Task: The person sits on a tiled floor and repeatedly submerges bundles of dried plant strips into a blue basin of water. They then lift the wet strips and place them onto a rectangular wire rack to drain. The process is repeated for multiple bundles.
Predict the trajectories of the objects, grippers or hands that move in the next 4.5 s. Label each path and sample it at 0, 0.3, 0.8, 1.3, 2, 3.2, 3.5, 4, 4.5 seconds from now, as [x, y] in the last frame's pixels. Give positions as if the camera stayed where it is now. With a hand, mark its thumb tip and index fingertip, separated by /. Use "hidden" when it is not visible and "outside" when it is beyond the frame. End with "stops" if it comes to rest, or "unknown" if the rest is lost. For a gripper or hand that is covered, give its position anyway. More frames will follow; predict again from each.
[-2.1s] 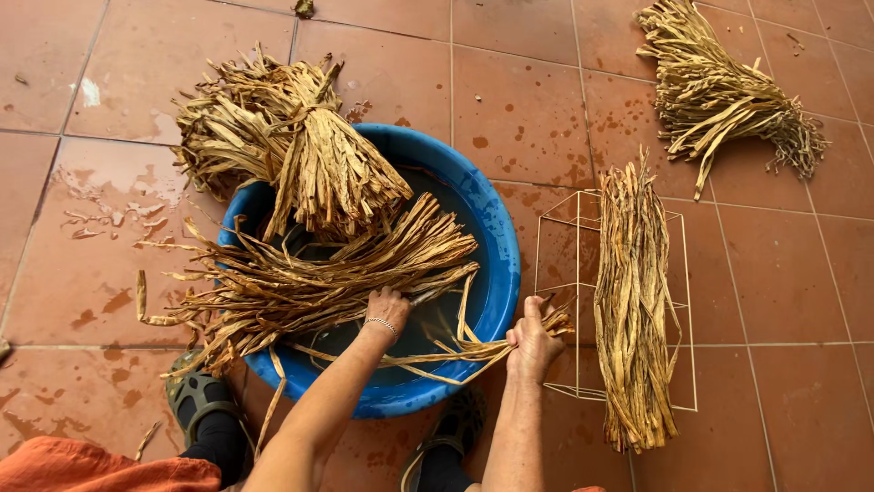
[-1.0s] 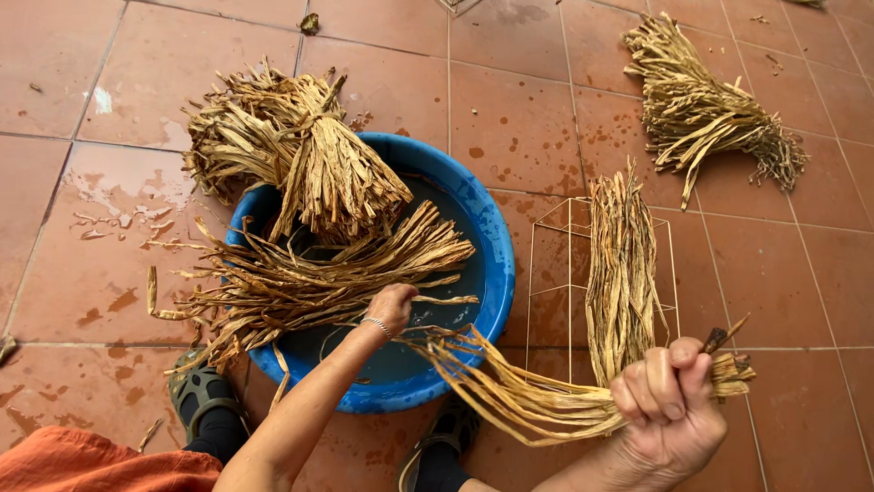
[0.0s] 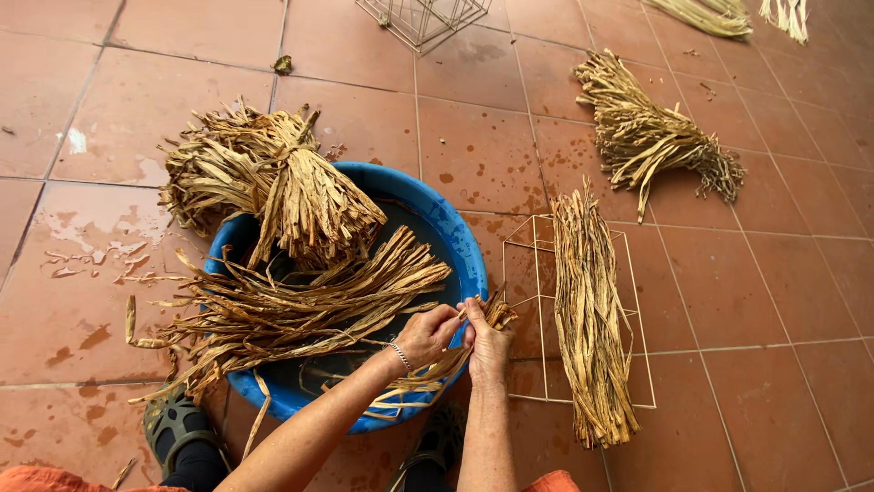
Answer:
handful of dried plant strips: [444, 364] [442, 352] [476, 310] [481, 318] [547, 331] [419, 360] [435, 342] [445, 321] [456, 312]
left hand: [456, 317]/[456, 318] [463, 302]/[464, 305] [462, 312]/[459, 321] [456, 338]/[457, 344] [369, 388]/[363, 390] [384, 339]/[382, 334] [391, 361]/[386, 361] [444, 314]/[444, 315] [444, 315]/[438, 318]
right hand: [472, 298]/[468, 302] [473, 286]/[455, 290] [517, 262]/[506, 264] [565, 264]/[555, 265] [663, 305]/[658, 303] [438, 315]/[426, 311] [468, 301]/[462, 297] [457, 292]/[442, 285] [454, 292]/[443, 298]

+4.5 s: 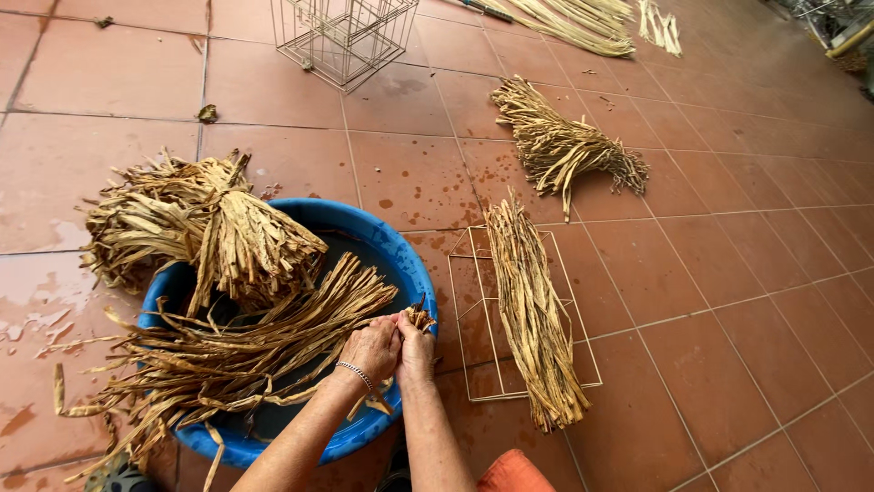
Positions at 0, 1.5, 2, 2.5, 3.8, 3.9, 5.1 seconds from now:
handful of dried plant strips: [407, 328] [448, 344] [487, 333] [486, 308] [422, 317] [427, 318] [457, 272]
left hand: [395, 332]/[390, 337] [361, 413]/[354, 417] [316, 424]/[309, 426] [299, 410]/[315, 370] [404, 326]/[409, 340] [397, 339]/[400, 348] [400, 373]/[360, 281]
right hand: [402, 310]/[393, 317] [528, 299]/[527, 297] [595, 295]/[592, 294] [568, 252]/[552, 255] [450, 272]/[437, 278] [477, 258]/[466, 263] [495, 202]/[490, 213]

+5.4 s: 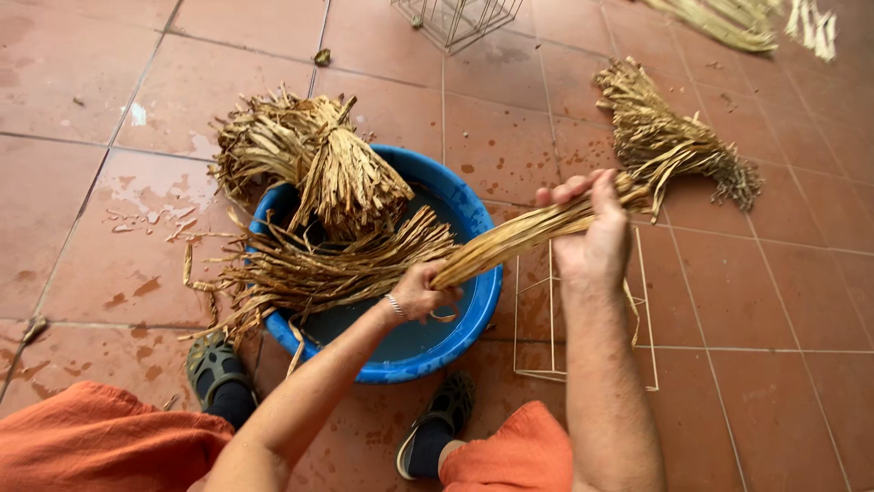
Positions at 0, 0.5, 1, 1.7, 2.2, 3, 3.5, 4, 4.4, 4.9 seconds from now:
handful of dried plant strips: [512, 238] [434, 300] [386, 361] [455, 284] [438, 277] [433, 259] [457, 256] [441, 255] [454, 259] [470, 256]
left hand: [464, 297]/[466, 269] [380, 338]/[374, 334] [346, 352]/[341, 345] [467, 308]/[457, 247] [450, 294]/[445, 277] [473, 257]/[470, 251] [474, 266]/[463, 269] [465, 268]/[460, 270] [449, 287]/[426, 299] [414, 267]/[398, 276]
right hand: [609, 176]/[593, 182] [494, 260]/[496, 264] [424, 330]/[430, 323] [473, 240]/[465, 257] [517, 200]/[504, 187] [476, 188]/[466, 188] [501, 177]/[497, 222] [480, 180]/[483, 210] [568, 168]/[560, 209] [679, 213]/[649, 234]

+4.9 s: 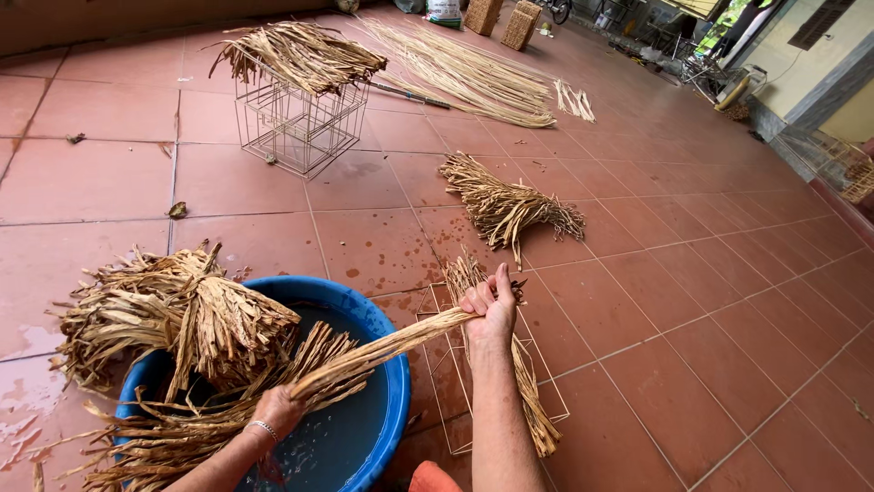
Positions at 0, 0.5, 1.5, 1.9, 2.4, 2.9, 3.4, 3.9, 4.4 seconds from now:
handful of dried plant strips: [369, 355] [401, 395] [510, 362] [501, 381] [507, 385] hidden hidden hidden hidden
thin bunch of dried plant strips: hidden hidden hidden hidden hidden hidden [380, 396] [396, 309] [402, 342]
left hand: [315, 386]/[301, 402] [301, 447]/[305, 437] [379, 396]/[383, 387] [327, 440]/[329, 433] [300, 459]/[299, 457] [326, 437]/[336, 410] [381, 407]/[375, 395] [393, 317]/[396, 326] [387, 362]/[386, 374]
right hand: [509, 265]/[496, 287] [487, 340]/[482, 346] [569, 422]/[562, 414] [552, 453]/[552, 461] [559, 464]/[588, 473] [461, 416]/[461, 412] [391, 374]/[379, 373] [409, 283]/[395, 289] [438, 282]/[428, 283]

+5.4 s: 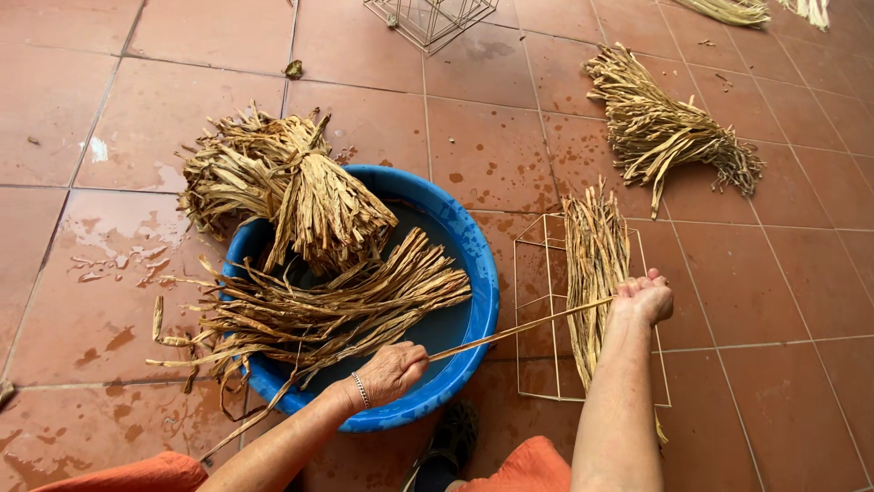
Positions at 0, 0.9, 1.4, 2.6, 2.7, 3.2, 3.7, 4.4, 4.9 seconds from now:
thin bunch of dried plant strips: [512, 331] [479, 348] [470, 362] [464, 258] [465, 254] [490, 267] [485, 305] [480, 348] [470, 308]
left hand: [425, 363]/[419, 367] [359, 380]/[359, 372] [428, 325]/[429, 309] [461, 244]/[464, 244] [463, 244]/[464, 248] [480, 284]/[481, 298] [442, 342]/[436, 354] [395, 325]/[402, 306] [430, 338]/[434, 321]
right hand: [649, 282]/[652, 272] [591, 261]/[577, 257] [527, 279]/[516, 278] [471, 229]/[451, 224] [473, 224]/[450, 232] [527, 219]/[513, 222] [584, 236]/[568, 237] [521, 261]/[519, 265] [499, 264]/[482, 262]

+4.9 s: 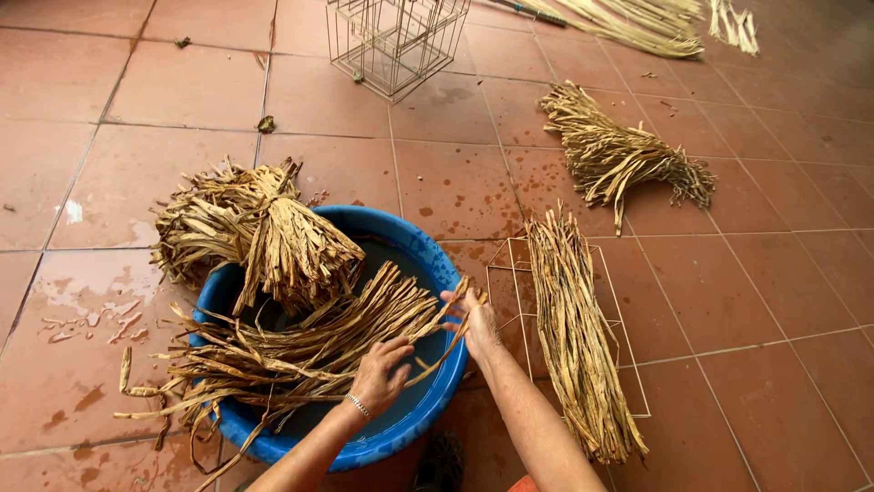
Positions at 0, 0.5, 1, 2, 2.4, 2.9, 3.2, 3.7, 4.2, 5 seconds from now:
thin bunch of dried plant strips: [445, 335] [431, 305] [439, 292] [484, 335] [489, 348] [499, 357] [504, 347] [481, 354] [508, 365] [482, 376]
loose pile of brown plant strips: [300, 351] [300, 351] [300, 351] [300, 351] [300, 351] [300, 351] [300, 351] [306, 341] [306, 370] [312, 378]
left hand: [407, 368]/[410, 350] [429, 289]/[430, 285] [443, 279]/[446, 288] [428, 376]/[424, 386] [386, 394]/[383, 405] [348, 406]/[348, 412] [348, 407]/[349, 408] [362, 358]/[344, 315] [355, 393]/[342, 357] [366, 344]/[371, 333]
right hand: [470, 289]/[454, 289] [438, 270]/[424, 268] [455, 253]/[442, 259] [587, 281]/[585, 275] [620, 299]/[617, 289] [651, 317]/[650, 307] [660, 273]/[653, 270] [551, 256]/[534, 258] [588, 258]/[575, 261] [483, 273]/[476, 276]

